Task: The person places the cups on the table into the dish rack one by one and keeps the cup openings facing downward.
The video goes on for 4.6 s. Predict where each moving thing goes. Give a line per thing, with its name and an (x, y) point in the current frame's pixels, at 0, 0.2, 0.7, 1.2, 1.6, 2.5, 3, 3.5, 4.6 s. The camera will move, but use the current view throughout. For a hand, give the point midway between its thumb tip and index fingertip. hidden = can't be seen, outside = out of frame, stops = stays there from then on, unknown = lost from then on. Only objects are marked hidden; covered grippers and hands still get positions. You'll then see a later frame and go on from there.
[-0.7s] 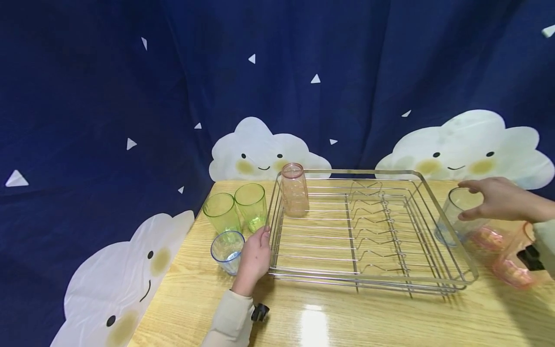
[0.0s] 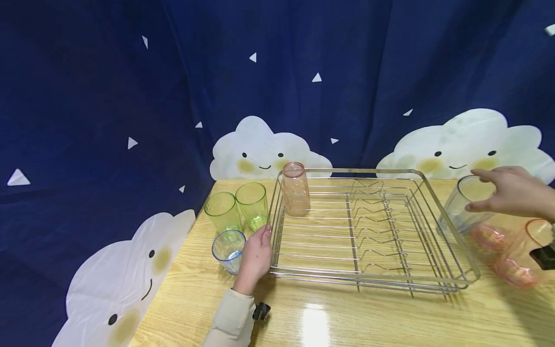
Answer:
tall clear blue cup: (464, 205) (472, 199) (478, 194) (488, 194) (499, 189) (478, 190) (456, 202) (438, 212) (403, 226)
right hand: (474, 191) (481, 185) (492, 179) (499, 180) (511, 174) (492, 187) (469, 200) (448, 212) (415, 225)

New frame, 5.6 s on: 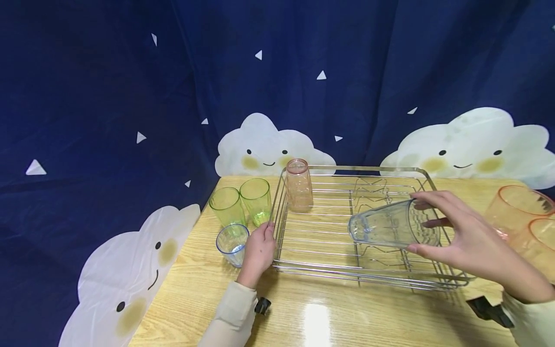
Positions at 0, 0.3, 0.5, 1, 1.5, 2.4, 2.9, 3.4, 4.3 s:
tall clear blue cup: (395, 225) (394, 226) (394, 226) (392, 224) (383, 227) (370, 236) (368, 236) (366, 237) (355, 228)
left hand: (275, 223) (276, 227) (276, 226) (273, 223) (300, 220) (335, 232) (333, 231) (334, 229) (324, 225)
right hand: (410, 222) (412, 222) (414, 222) (415, 222) (414, 225) (409, 233) (405, 234) (396, 237) (430, 219)

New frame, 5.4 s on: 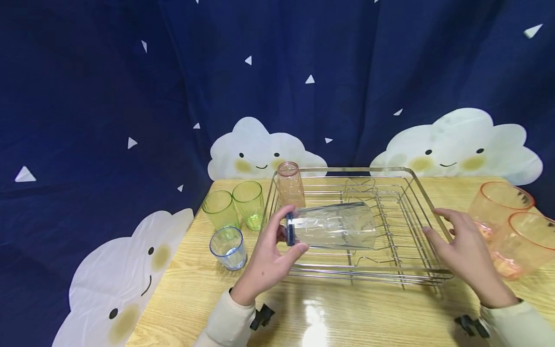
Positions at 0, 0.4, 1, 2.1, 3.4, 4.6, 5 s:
tall clear blue cup: (332, 227) (330, 228) (327, 225) (315, 195) (314, 182) (322, 184) (325, 185)
left hand: (304, 225) (304, 225) (304, 224) (295, 193) (304, 169) (317, 167) (321, 167)
right hand: (430, 218) (431, 217) (439, 221) (446, 222) stops

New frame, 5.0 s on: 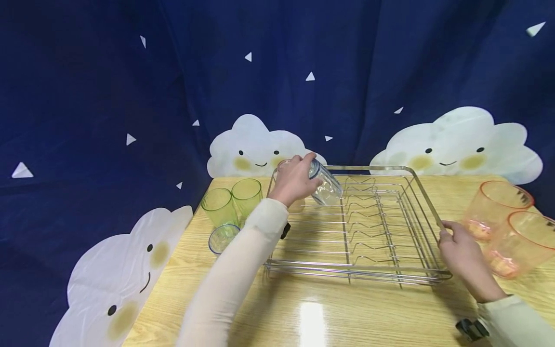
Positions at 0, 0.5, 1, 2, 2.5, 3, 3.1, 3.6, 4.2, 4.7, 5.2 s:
left hand: (320, 166) (320, 170) (319, 172) (327, 168) (327, 168) (323, 165) (324, 162) (316, 168) (281, 183) (273, 214) (269, 223)

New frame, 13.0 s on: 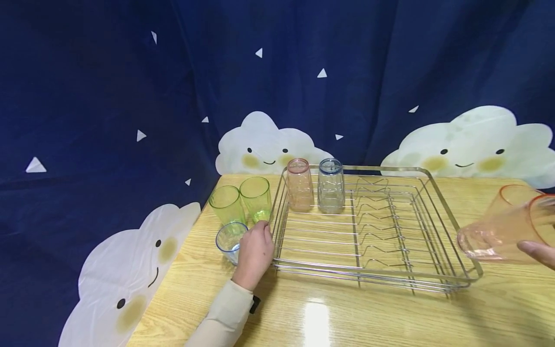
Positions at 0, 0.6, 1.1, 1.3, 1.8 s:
translucent orange cup: hidden hidden (452, 227) (441, 226) (437, 223)

